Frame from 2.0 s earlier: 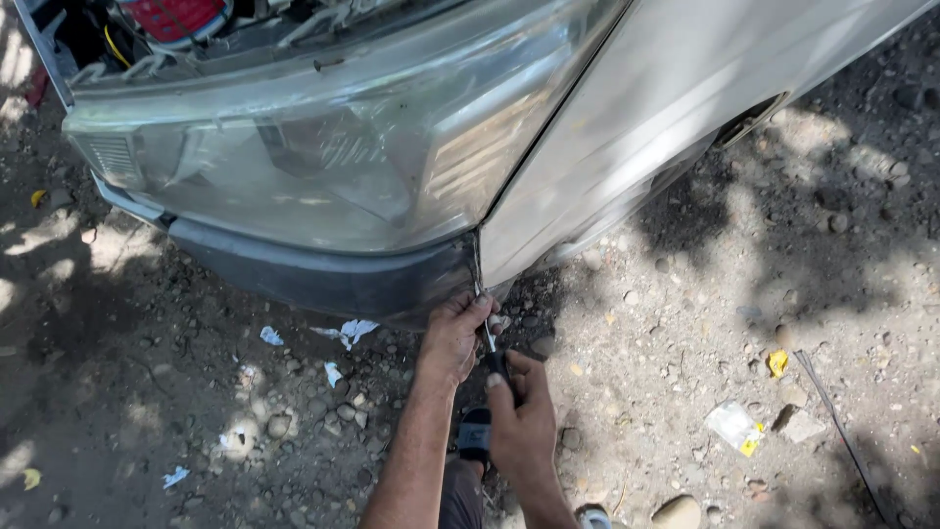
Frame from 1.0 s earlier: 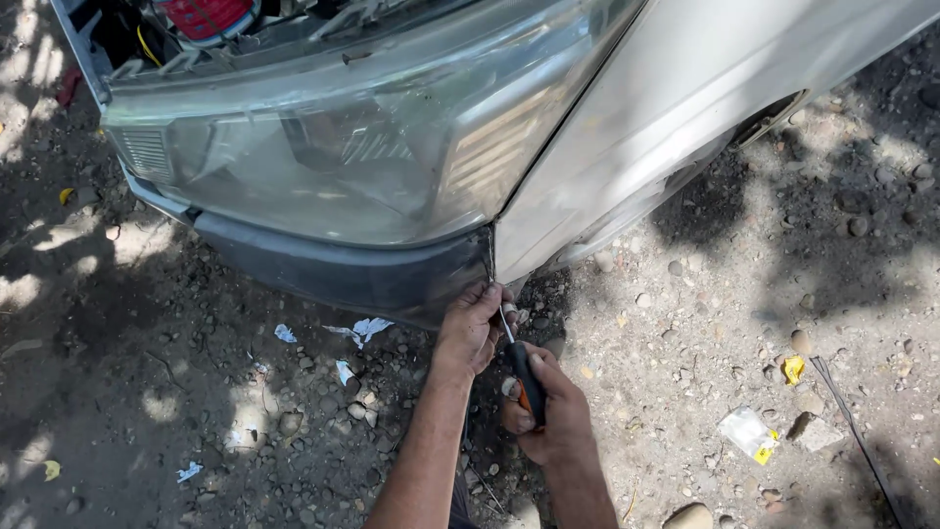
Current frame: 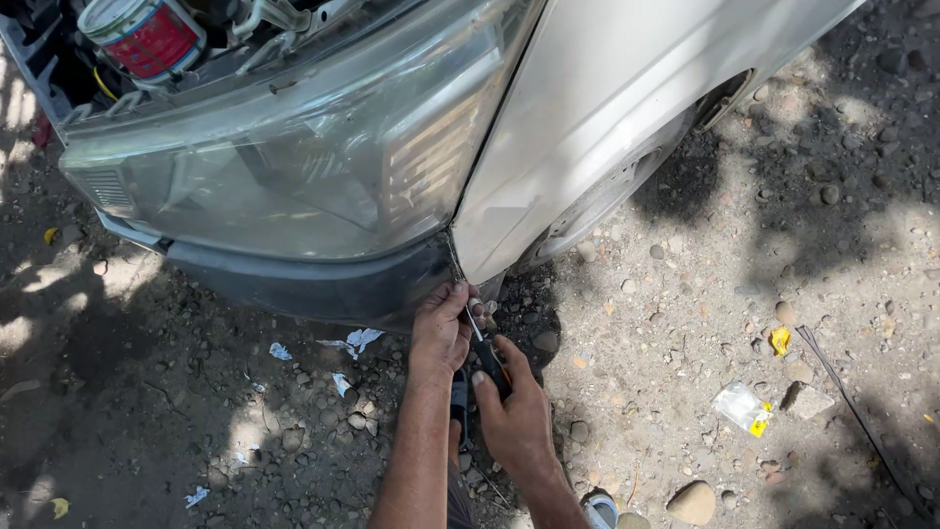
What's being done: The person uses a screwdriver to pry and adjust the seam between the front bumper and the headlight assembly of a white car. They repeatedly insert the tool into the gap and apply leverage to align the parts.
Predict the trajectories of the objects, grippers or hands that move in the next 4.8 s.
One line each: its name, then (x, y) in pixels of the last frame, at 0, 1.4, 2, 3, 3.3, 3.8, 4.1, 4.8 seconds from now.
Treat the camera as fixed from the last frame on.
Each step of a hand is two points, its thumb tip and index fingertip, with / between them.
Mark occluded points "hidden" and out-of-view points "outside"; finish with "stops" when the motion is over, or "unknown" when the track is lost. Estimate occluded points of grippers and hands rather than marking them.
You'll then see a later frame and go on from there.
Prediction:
black and orange screwdriver: (480, 342) (483, 343) (489, 355) (487, 350) (487, 342) (501, 349) (490, 346) (486, 351)
left hand: (458, 284)/(466, 292) (457, 287)/(463, 292) (470, 295)/(480, 298) (463, 299)/(473, 300) (474, 308)/(483, 310) (483, 306)/(490, 308) (473, 303)/(479, 308) (473, 302)/(478, 306)
right hand: (482, 376)/(499, 337) (483, 373)/(498, 330) (502, 363)/(482, 341) (492, 371)/(499, 348) (507, 355)/(489, 345) (528, 369)/(494, 371) (498, 385)/(518, 353) (484, 388)/(508, 353)

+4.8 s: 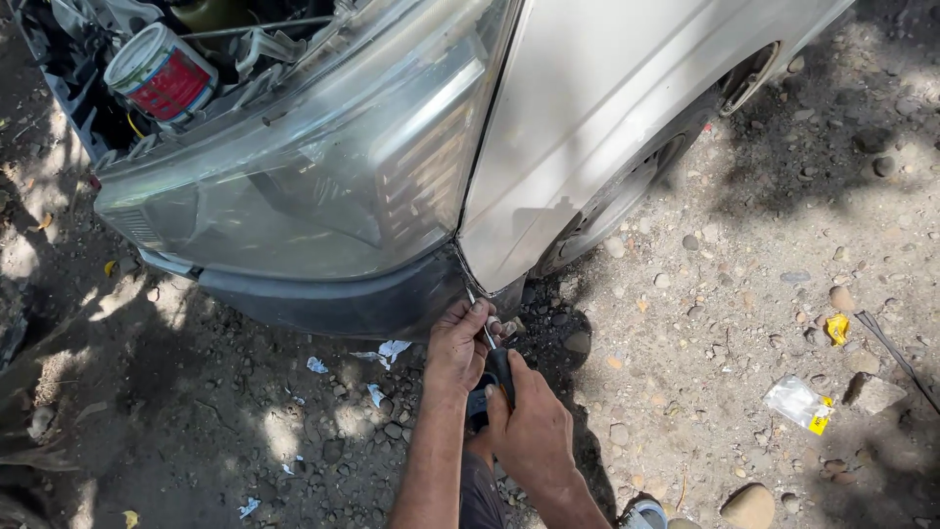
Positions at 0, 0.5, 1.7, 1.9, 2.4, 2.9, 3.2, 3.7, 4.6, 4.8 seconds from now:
right hand: (493, 390)/(516, 353) (498, 385)/(525, 345) (504, 374)/(488, 367) (496, 394)/(514, 358) (526, 376)/(487, 383) (493, 387)/(487, 380) (503, 380)/(496, 373) (522, 376)/(493, 378) (493, 389)/(507, 368) (518, 375)/(490, 374)

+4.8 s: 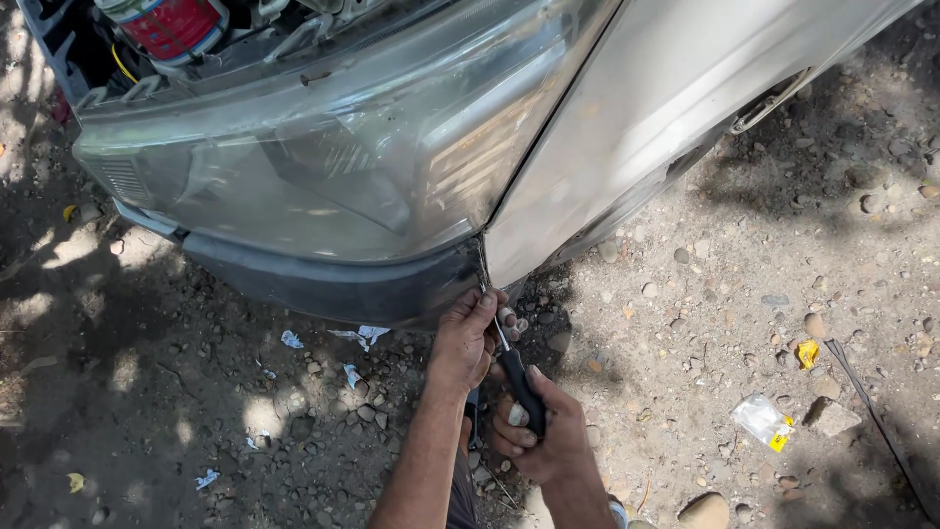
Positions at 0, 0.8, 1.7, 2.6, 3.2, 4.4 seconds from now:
left hand: (491, 292)/(500, 295) (490, 298)/(497, 300) (491, 304)/(504, 311) (489, 305)/(498, 315) (484, 300)/(493, 304) (487, 308)/(498, 312)
right hand: (526, 375)/(496, 372) (515, 368)/(495, 374) (508, 367)/(516, 352) (499, 366)/(508, 350) (493, 380)/(515, 348) (518, 370)/(489, 368)

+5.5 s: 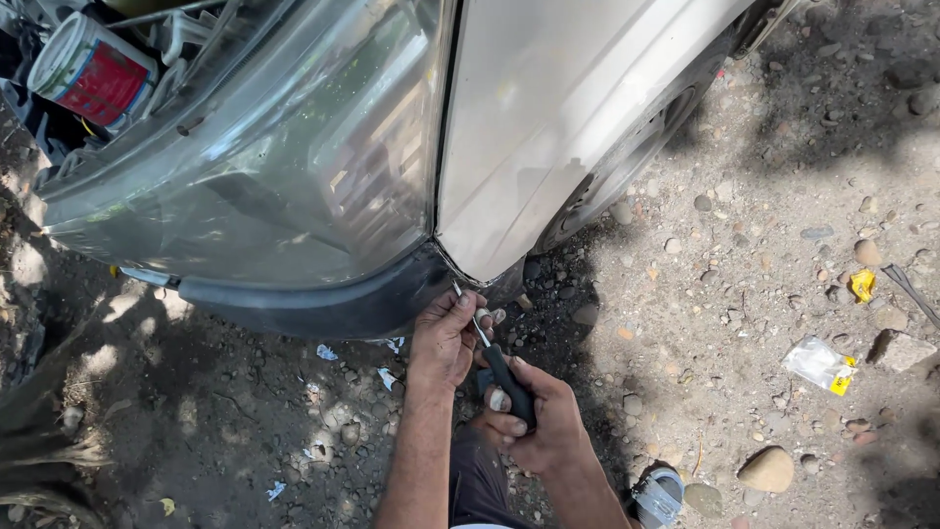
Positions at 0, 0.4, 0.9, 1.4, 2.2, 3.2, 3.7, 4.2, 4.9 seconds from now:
right hand: (508, 380)/(495, 360) (491, 379)/(505, 347) (506, 358)/(490, 366) (511, 365)/(483, 364) (530, 360)/(497, 364) (500, 376)/(504, 360) (495, 388)/(524, 337) (528, 364)/(500, 370) (506, 369)/(483, 364)

